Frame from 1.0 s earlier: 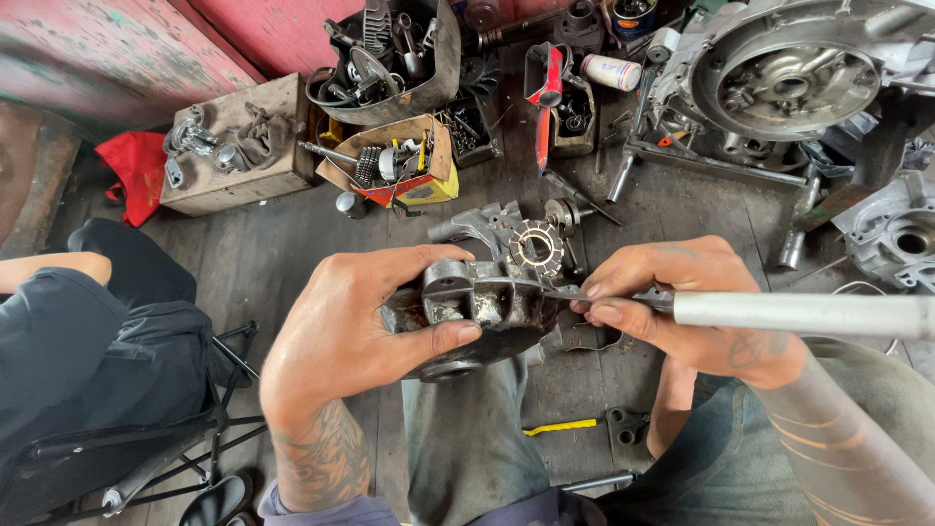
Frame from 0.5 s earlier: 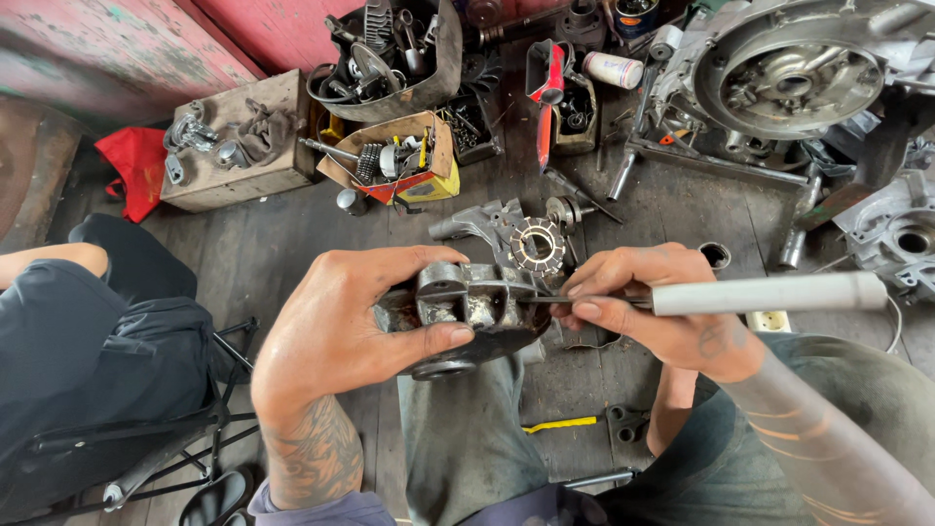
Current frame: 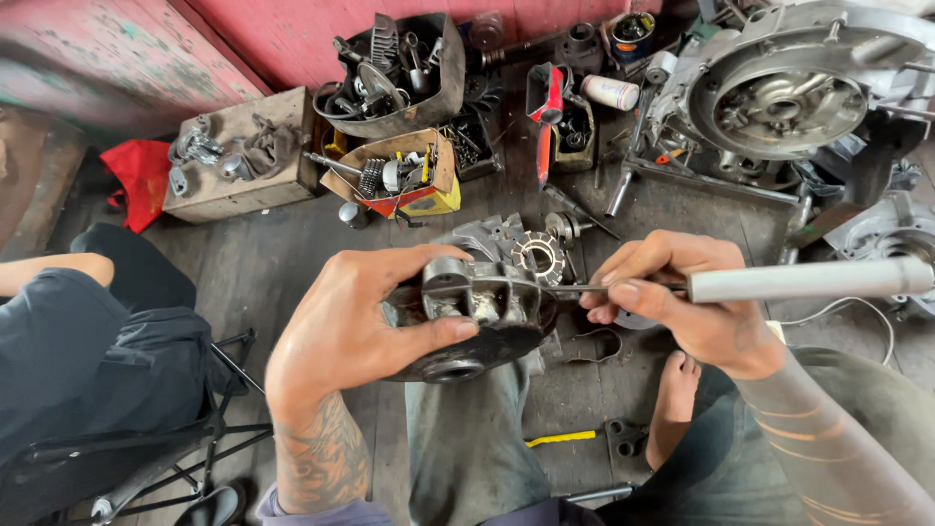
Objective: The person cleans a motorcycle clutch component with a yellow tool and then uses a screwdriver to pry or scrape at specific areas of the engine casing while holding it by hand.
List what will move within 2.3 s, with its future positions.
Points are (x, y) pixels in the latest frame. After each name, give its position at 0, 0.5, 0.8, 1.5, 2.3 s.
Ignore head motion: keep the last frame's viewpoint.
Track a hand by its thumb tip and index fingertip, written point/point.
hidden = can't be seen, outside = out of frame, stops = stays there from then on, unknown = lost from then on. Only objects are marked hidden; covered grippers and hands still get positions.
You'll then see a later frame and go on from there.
screwdriver with long silver handle: (742, 285) (734, 313) (740, 305) (731, 320) (736, 326)
left hand: (470, 326)/(464, 266) (495, 324)/(485, 254) (497, 331)/(495, 269) (499, 326)/(488, 255) (483, 325)/(476, 264)
right hand: (625, 292)/(614, 291) (597, 318)/(603, 317) (603, 312)/(608, 316) (594, 326)/(604, 327) (594, 321)/(600, 316)

